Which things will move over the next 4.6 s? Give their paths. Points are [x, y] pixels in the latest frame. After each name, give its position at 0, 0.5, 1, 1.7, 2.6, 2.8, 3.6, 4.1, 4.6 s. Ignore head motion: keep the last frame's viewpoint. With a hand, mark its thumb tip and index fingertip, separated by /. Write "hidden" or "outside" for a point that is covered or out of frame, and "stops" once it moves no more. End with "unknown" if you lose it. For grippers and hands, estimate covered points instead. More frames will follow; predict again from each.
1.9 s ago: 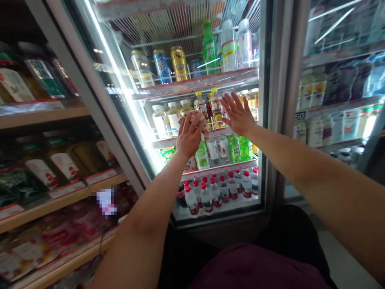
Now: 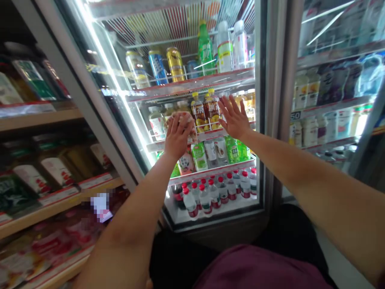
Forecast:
crumpled beige cloth: [182, 125] [178, 125] [169, 122] [168, 129] [161, 131] [160, 127] stops
left hand: [185, 130]/[194, 120] [181, 132]/[190, 121] [174, 129]/[182, 117] [172, 134]/[179, 122] [173, 137]/[174, 124] [171, 133]/[173, 122] [170, 136]/[169, 118] [169, 135]/[169, 119] unknown

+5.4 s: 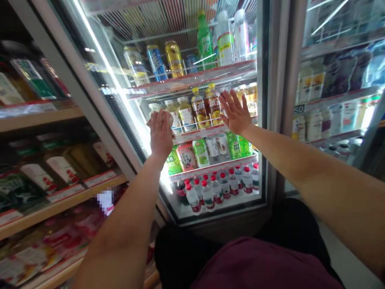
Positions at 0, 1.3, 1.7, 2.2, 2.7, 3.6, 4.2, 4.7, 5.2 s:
crumpled beige cloth: [161, 124] [171, 124] [172, 123] [175, 124] [176, 125] [177, 123] [180, 122] [182, 116] [186, 109]
left hand: [169, 130]/[169, 113] [177, 130]/[180, 115] [178, 129]/[181, 113] [180, 129]/[184, 114] [182, 129]/[185, 115] [182, 128]/[187, 112] [185, 126]/[191, 111] [186, 123]/[193, 106] [190, 118]/[197, 102]

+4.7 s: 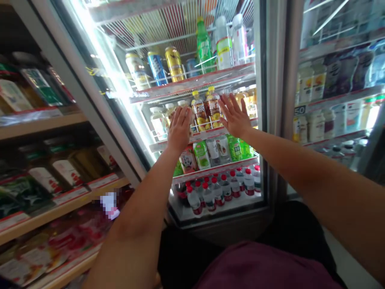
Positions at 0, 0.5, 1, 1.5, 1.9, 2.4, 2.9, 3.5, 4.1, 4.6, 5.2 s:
crumpled beige cloth: [182, 119] [186, 112] [189, 117] [195, 122] [195, 121] [196, 122] [196, 120] [200, 118] [195, 111] [194, 111] [188, 102]
left hand: [186, 125]/[193, 109] [190, 121]/[196, 104] [192, 124]/[199, 107] [196, 128]/[204, 113] [196, 128]/[206, 113] [197, 129]/[209, 114] [201, 128]/[212, 117] [203, 126]/[215, 113] [202, 119]/[209, 103] [202, 118]/[207, 103] [195, 110]/[198, 93]

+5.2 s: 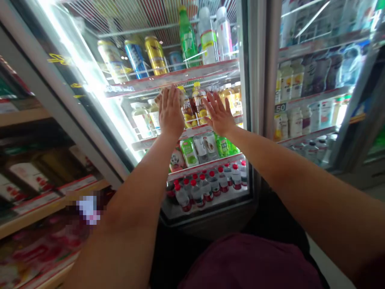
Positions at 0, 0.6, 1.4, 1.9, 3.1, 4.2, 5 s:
crumpled beige cloth: [171, 100] [177, 109] [188, 127] [191, 134] [192, 129] [203, 113] [190, 96]
left hand: [178, 109]/[181, 90] [182, 115]/[187, 102] [190, 133]/[199, 121] [195, 139]/[204, 129] [193, 136]/[199, 120] [157, 119]/[145, 102] [157, 120]/[144, 103]
right hand: [204, 117]/[201, 101] [206, 118]/[201, 100] [204, 117]/[201, 101] [207, 119]/[202, 101] [203, 123]/[199, 106] [205, 119]/[193, 109] [188, 103]/[182, 94]

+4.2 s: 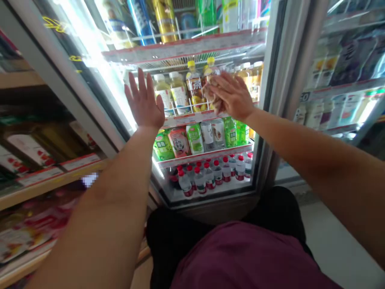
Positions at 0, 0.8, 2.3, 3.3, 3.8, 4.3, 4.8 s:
crumpled beige cloth: [217, 94] [204, 70] [214, 76] [202, 106] [190, 105] [196, 102] [197, 99]
right hand: [217, 101]/[206, 88] [201, 79]/[194, 68] [214, 95]/[206, 74] [206, 118]/[191, 108] [195, 116]/[179, 103] [200, 112]/[182, 99] [201, 111]/[186, 104]

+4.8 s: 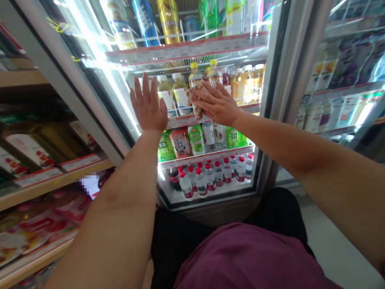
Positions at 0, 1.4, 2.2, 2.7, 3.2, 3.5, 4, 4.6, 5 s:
crumpled beige cloth: [201, 100] [203, 101] [204, 101] [207, 79] [209, 100] [212, 70] [214, 85] [209, 77] [211, 65]
right hand: [204, 112]/[190, 104] [208, 112]/[192, 104] [208, 111]/[193, 103] [202, 84]/[193, 82] [212, 109]/[196, 105] [208, 80]/[192, 73] [216, 109]/[197, 90] [207, 90]/[192, 78] [214, 84]/[195, 70]

